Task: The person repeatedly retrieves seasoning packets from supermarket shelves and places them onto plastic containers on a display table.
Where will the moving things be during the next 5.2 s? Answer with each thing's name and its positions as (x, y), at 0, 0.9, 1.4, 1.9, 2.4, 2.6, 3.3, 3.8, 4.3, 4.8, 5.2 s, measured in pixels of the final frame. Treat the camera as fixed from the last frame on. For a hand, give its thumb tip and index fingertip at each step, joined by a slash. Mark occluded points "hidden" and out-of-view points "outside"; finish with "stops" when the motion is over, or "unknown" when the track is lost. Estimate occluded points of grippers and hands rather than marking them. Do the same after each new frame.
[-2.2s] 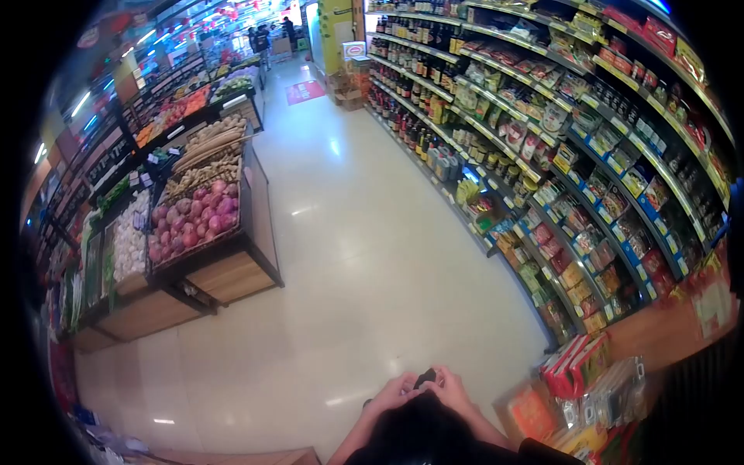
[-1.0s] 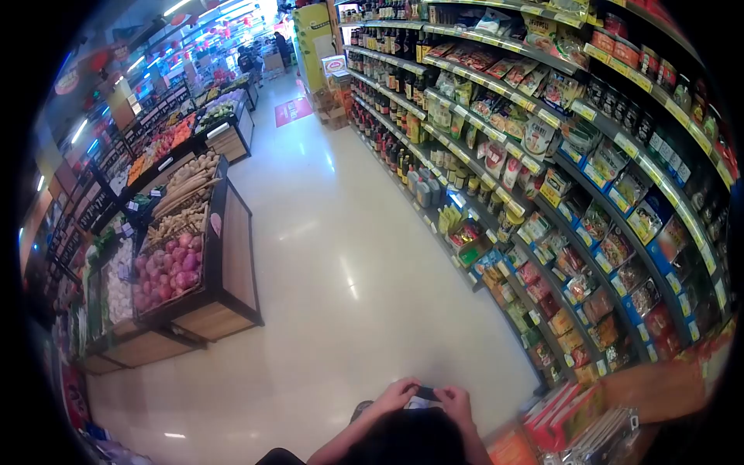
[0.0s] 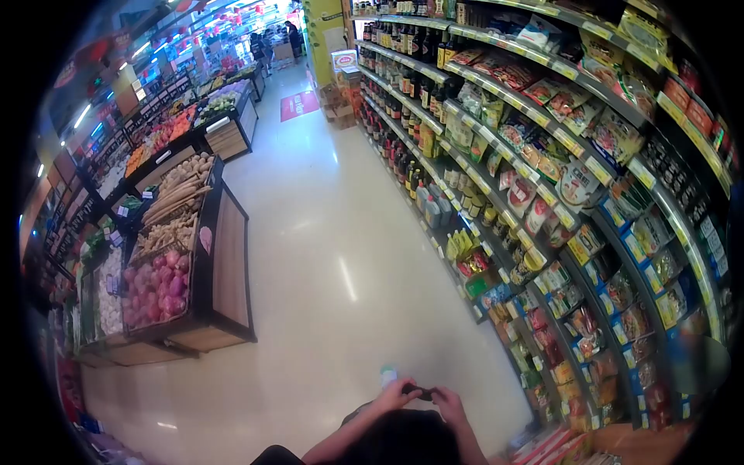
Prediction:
yellow and blue seasoning packet: (614, 137) (614, 137) (614, 137) (615, 137) (594, 123) (573, 136) (487, 238) (471, 247) (440, 316) (426, 385) (407, 425)
left hand: (421, 392)/(415, 387) (443, 309)/(440, 306) (594, 135)/(593, 124) (607, 131)/(603, 121) (590, 111)/(589, 111) (562, 132)/(559, 131) (485, 246)/(489, 255) (477, 256)/(475, 255) (453, 340)/(454, 348) (453, 404)/(454, 403) (436, 435)/(434, 427)
right hand: (432, 394)/(429, 391) (480, 327)/(485, 330) (587, 170)/(602, 161) (600, 140)/(621, 141) (594, 141)/(608, 134) (571, 180)/(596, 167) (500, 248)/(500, 245) (487, 267)/(478, 269) (461, 325)/(450, 322) (461, 396)/(448, 393) (441, 429)/(428, 426)

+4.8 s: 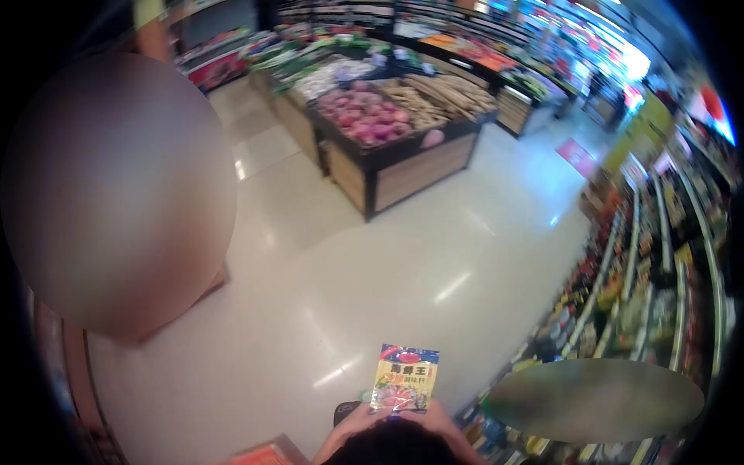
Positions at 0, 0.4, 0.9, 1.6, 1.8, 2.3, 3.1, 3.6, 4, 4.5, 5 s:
yellow and blue seasoning packet: (405, 379) (355, 374) (314, 304) (244, 270) (192, 260) (158, 255) (151, 217) (141, 213) (121, 224) stops
left hand: (390, 410)/(390, 410) (349, 403)/(355, 400) (295, 334)/(292, 327) (239, 282)/(242, 280) (191, 268)/(195, 268) (153, 257)/(156, 256) (146, 227)/(149, 228) (138, 222)/(139, 223) (120, 231)/(119, 232) (117, 232)/(112, 227) (125, 231)/(120, 226)
right hand: (402, 413)/(402, 401) (362, 404)/(360, 392) (321, 320)/(318, 317) (247, 261)/(247, 267) (191, 254)/(194, 258) (159, 256)/(161, 256) (148, 222)/(151, 222) (138, 216)/(141, 215) (123, 226)/(129, 219) (119, 234)/(127, 227) (129, 235)/(136, 232)

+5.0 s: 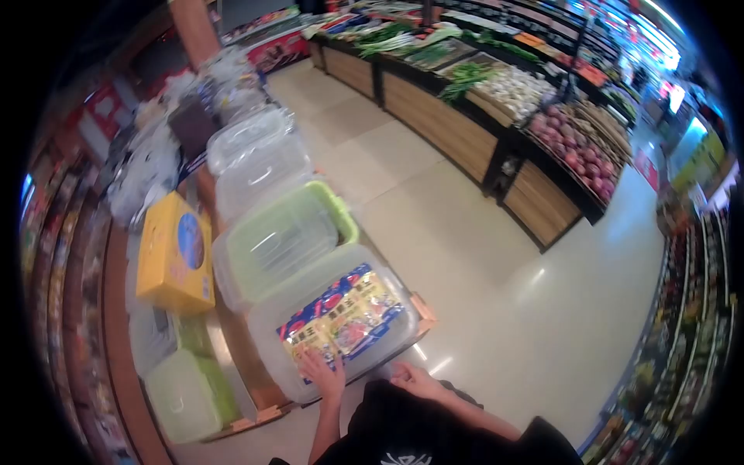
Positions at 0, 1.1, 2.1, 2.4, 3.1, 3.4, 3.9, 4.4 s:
left hand: (337, 358)/(310, 348) (525, 418)/(534, 408) (618, 370)/(628, 367) (630, 374)/(638, 373) (661, 394)/(667, 394) (666, 399)/(670, 403) (675, 380)/(677, 385) (685, 363)/(686, 368)
right hand: (394, 381)/(394, 363) (553, 421)/(553, 415) (609, 390)/(608, 388) (609, 391)/(608, 388) (644, 403)/(643, 399) (651, 409)/(649, 406) (655, 407)/(654, 404) (662, 386)/(664, 382)

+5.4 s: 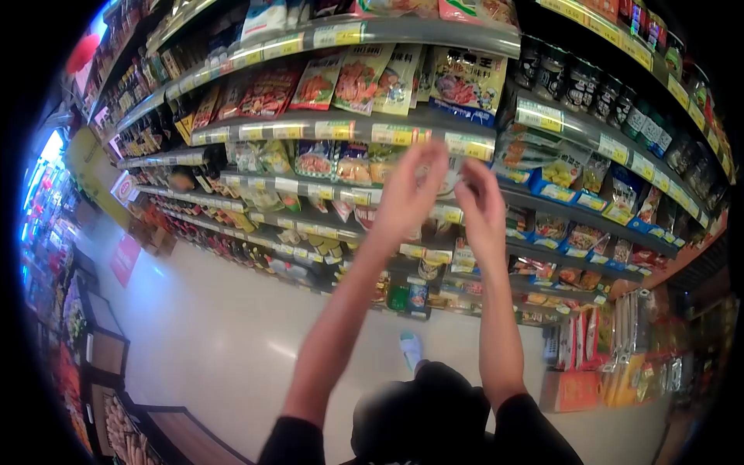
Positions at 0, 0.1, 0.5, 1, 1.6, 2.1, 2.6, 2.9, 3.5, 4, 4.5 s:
yellow and blue seasoning packet: (467, 84) (467, 84) (478, 87) (446, 95) (408, 286) (399, 297) (404, 360) (442, 385) (499, 423) (489, 434) (487, 430)
left hand: (444, 164)/(443, 149) (456, 96)/(443, 82) (464, 72)/(440, 62) (425, 83)/(433, 96) (384, 296)/(395, 292) (366, 303)/(388, 300) (413, 382)/(408, 377) (476, 398)/(464, 397) (519, 426)/(510, 432) (514, 423)/(502, 422) (509, 422)/(500, 418)
right hand: (456, 189)/(466, 164) (453, 137)/(471, 111) (471, 118)/(487, 92) (476, 118)/(491, 89) (429, 302)/(424, 296) (421, 302)/(415, 305) (434, 371)/(418, 373) (473, 388)/(459, 391) (509, 421)/(499, 425) (512, 421)/(497, 428) (514, 415)/(495, 424)

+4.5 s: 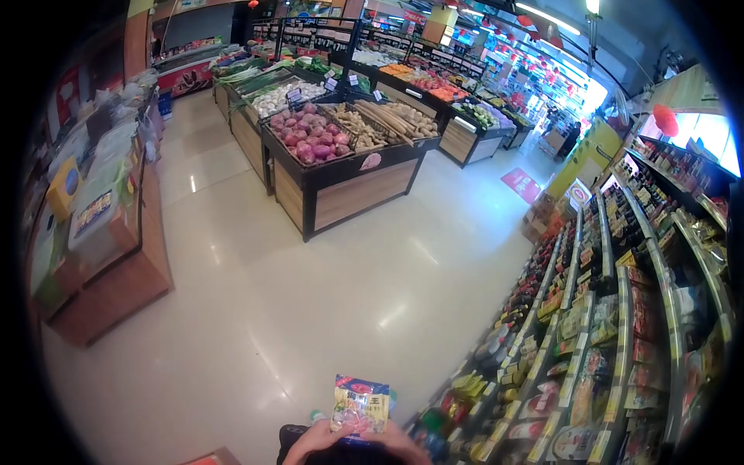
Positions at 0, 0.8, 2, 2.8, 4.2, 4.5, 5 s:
yellow and blue seasoning packet: (360, 408) (350, 405) (350, 416) (318, 426) (207, 300) (195, 293) (159, 270)
left hand: (351, 428)/(350, 425) (340, 419)/(342, 414) (336, 416)/(340, 411) (309, 430)/(308, 426) (200, 319)/(208, 321) (191, 314)/(195, 314) (150, 285)/(156, 282)
right hand: (362, 434)/(359, 416) (359, 427)/(354, 421) (361, 426)/(360, 418) (328, 432)/(332, 418) (211, 314)/(214, 309) (203, 300)/(205, 304) (165, 281)/(168, 282)

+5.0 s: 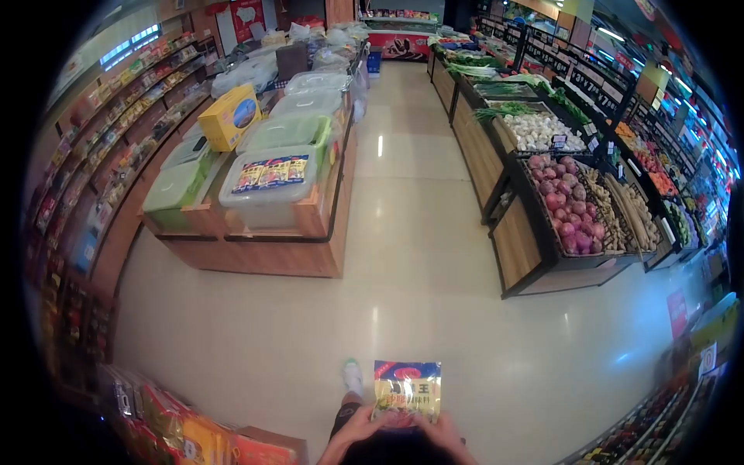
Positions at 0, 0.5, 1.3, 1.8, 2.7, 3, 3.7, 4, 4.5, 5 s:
yellow and blue seasoning packet: (407, 393) (327, 358) (320, 281) (329, 236) (278, 200) (266, 177) stops
left hand: (391, 416)/(396, 406) (316, 365)/(315, 354) (301, 275)/(308, 275) (312, 220)/(319, 225) (266, 195)/(268, 194) (252, 177)/(246, 170) (264, 171)/(265, 160) (263, 175)/(267, 168) (265, 246)/(271, 250) (282, 301)/(296, 299)
right hand: (416, 418)/(415, 412) (331, 360)/(331, 358) (325, 268)/(320, 272) (336, 218)/(332, 221) (273, 194)/(277, 196) (259, 173)/(267, 175) (266, 190)/(278, 186) (273, 212)/(284, 211) (278, 261)/(293, 262) (285, 325)/(299, 322)

